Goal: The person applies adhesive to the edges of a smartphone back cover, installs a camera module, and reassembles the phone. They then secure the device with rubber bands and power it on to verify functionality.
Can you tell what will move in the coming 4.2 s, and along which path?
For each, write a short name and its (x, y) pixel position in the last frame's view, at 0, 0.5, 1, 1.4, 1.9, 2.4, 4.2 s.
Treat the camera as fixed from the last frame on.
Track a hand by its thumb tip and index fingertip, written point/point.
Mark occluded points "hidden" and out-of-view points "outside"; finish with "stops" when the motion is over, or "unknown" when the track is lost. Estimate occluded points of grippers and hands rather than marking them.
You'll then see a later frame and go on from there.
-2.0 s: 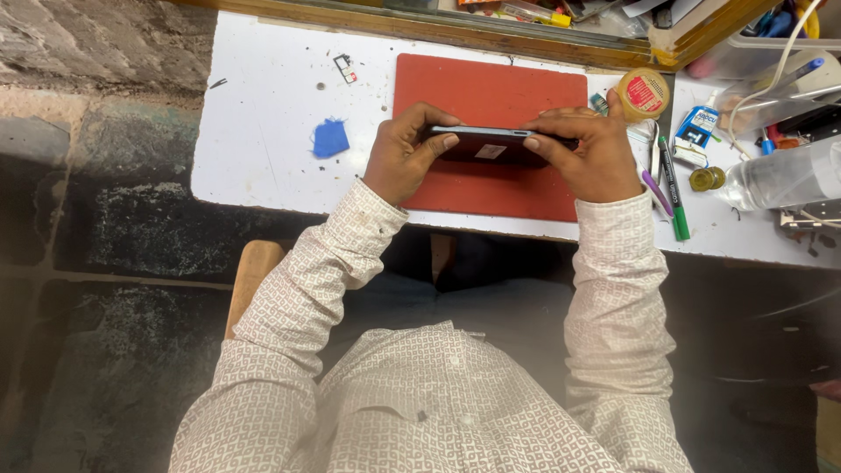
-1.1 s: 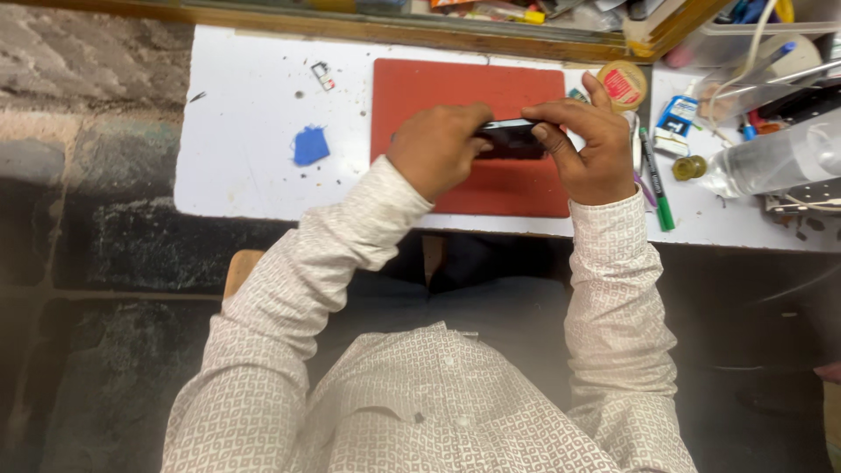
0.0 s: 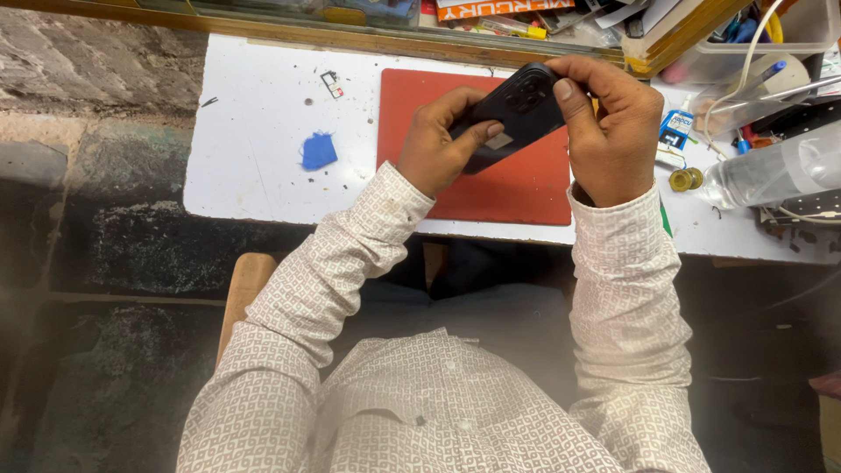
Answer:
black smartphone: (510, 118) (499, 128) (492, 124) (499, 128) (475, 121) (457, 151) (458, 190)
orange Mercury package: (506, 7) (506, 7) (506, 7) (506, 7) (506, 7) (506, 7) outside
left hand: (500, 127)/(497, 112) (483, 94)/(495, 94) (465, 90)/(477, 91) (484, 105)/(482, 87) (437, 92)/(437, 86) (430, 155)/(433, 137) (502, 27)/outside
right hand: (557, 84)/(551, 66) (519, 95)/(517, 87) (532, 103)/(536, 86) (526, 116)/(531, 96) (491, 137)/(494, 116) (491, 161)/(490, 142) (546, 52)/(563, 30)

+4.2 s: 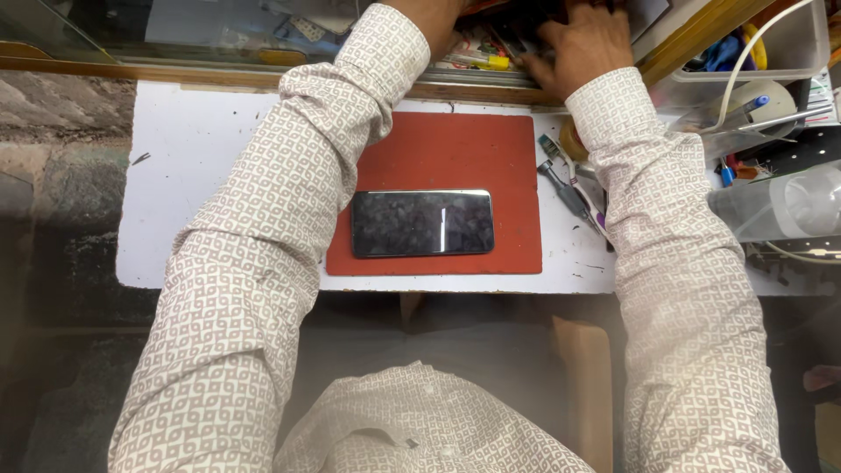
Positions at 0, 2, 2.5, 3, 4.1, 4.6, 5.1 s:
right hand: (521, 60)/(538, 35) (445, 48)/(460, 35) (447, 37)/(452, 21) (523, 138)/(516, 126) (461, 48)/(461, 38) (430, 26)/(442, 20) (583, 153)/(581, 134)

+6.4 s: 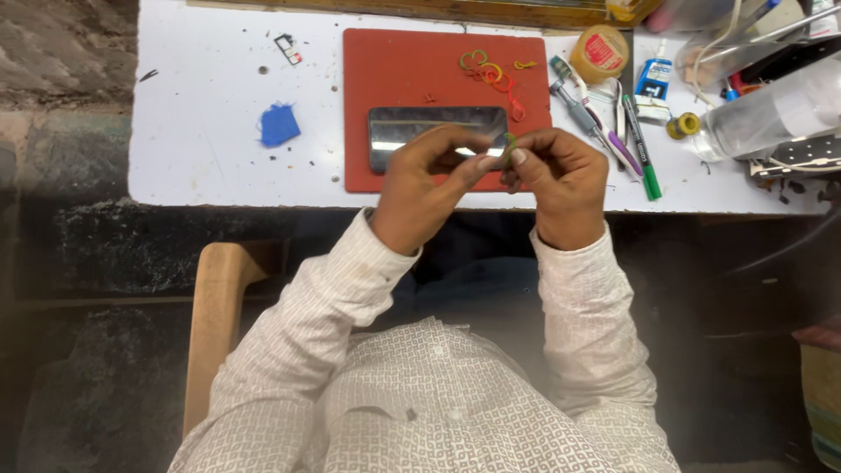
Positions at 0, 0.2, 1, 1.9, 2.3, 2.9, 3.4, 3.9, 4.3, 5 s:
green rubber band: (509, 142) (496, 145) (488, 130) (503, 149) (510, 154) (468, 163) (448, 151) (452, 155) (470, 183) (433, 188)
left hand: (487, 163)/(484, 146) (498, 154)/(496, 143) (468, 134)/(466, 137) (464, 145)/(459, 148) (472, 159)/(465, 158) (475, 173)/(477, 154) (436, 140)/(445, 144) (437, 140)/(443, 145) (437, 162)/(437, 155) (380, 109)/(414, 165)
right hand: (517, 152)/(514, 151) (501, 153)/(500, 151) (493, 143)/(488, 145) (514, 157)/(514, 150) (519, 156)/(518, 156) (485, 152)/(522, 156) (473, 176)/(495, 161) (480, 168)/(505, 168) (475, 173)/(481, 159) (524, 184)/(515, 206)

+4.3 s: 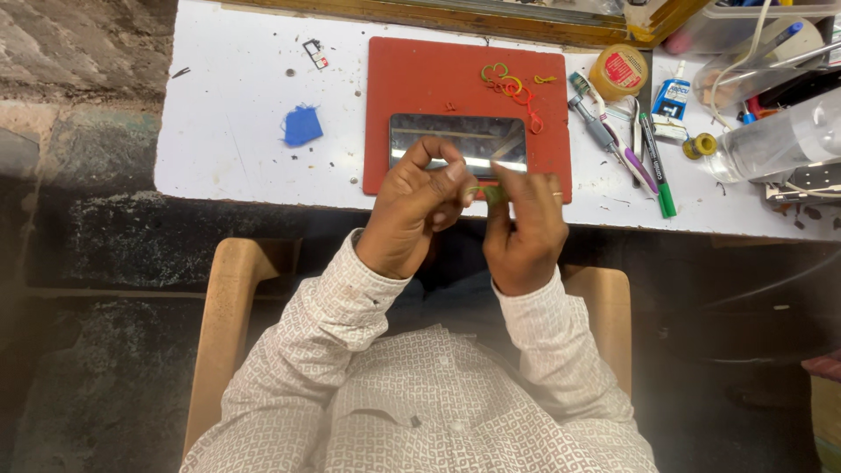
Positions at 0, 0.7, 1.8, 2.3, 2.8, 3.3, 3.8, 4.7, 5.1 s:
black smartphone: (459, 143) (459, 143) (453, 144) (477, 108) (493, 118) (509, 107) (531, 96) (541, 96) (565, 86)
green rubber band: (488, 192) (451, 196) hidden hidden hidden hidden hidden hidden hidden
left hand: (456, 170)/(456, 163) (404, 116)/(433, 172) (407, 58)/(408, 33) (455, 86)/(458, 78) (463, 98)/(474, 79) (508, 78)/(513, 52) (553, 33)/(565, 19) (563, 4)/(561, 21) (457, 40)/(459, 30)
right hand: (492, 183)/(500, 170) (541, 196)/(531, 217) (471, 183)/(497, 88) (478, 150)/(530, 103) (515, 111)/(478, 105) (550, 98)/(489, 93) (578, 86)/(519, 62) (590, 87)/(524, 56) (616, 86)/(547, 59)

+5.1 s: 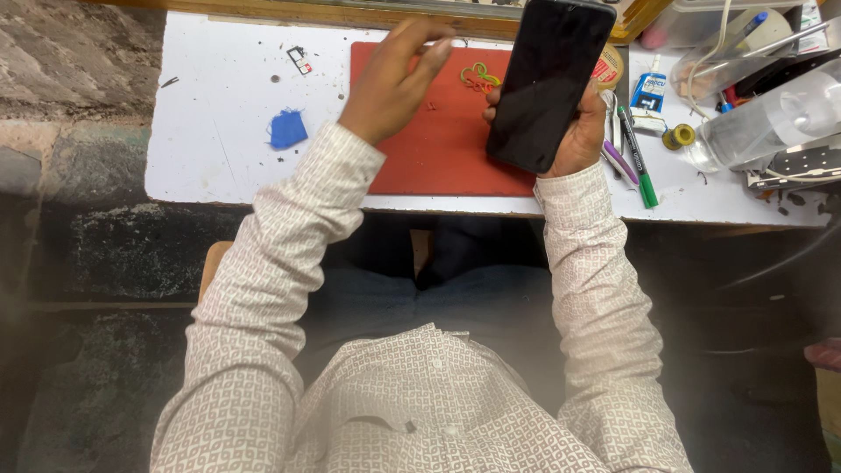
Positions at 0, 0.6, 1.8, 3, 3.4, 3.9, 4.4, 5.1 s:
black smartphone: (548, 87) (566, 86) (571, 103) (574, 98) (577, 99) (578, 98) (580, 98) (586, 86)
left hand: (444, 47)/(446, 38) (412, 76)/(411, 76) (409, 103)/(406, 96) (395, 100)/(408, 90) (403, 103)/(411, 101) (406, 100)/(412, 96) (407, 93)/(415, 84) (372, 50)/(382, 27)
right hand: (598, 86)/(531, 62) (614, 91)/(552, 56) (623, 112)/(556, 80) (624, 104)/(559, 79) (627, 107)/(565, 71) (629, 110)/(562, 71) (631, 108)/(560, 74) (644, 92)/(568, 62)

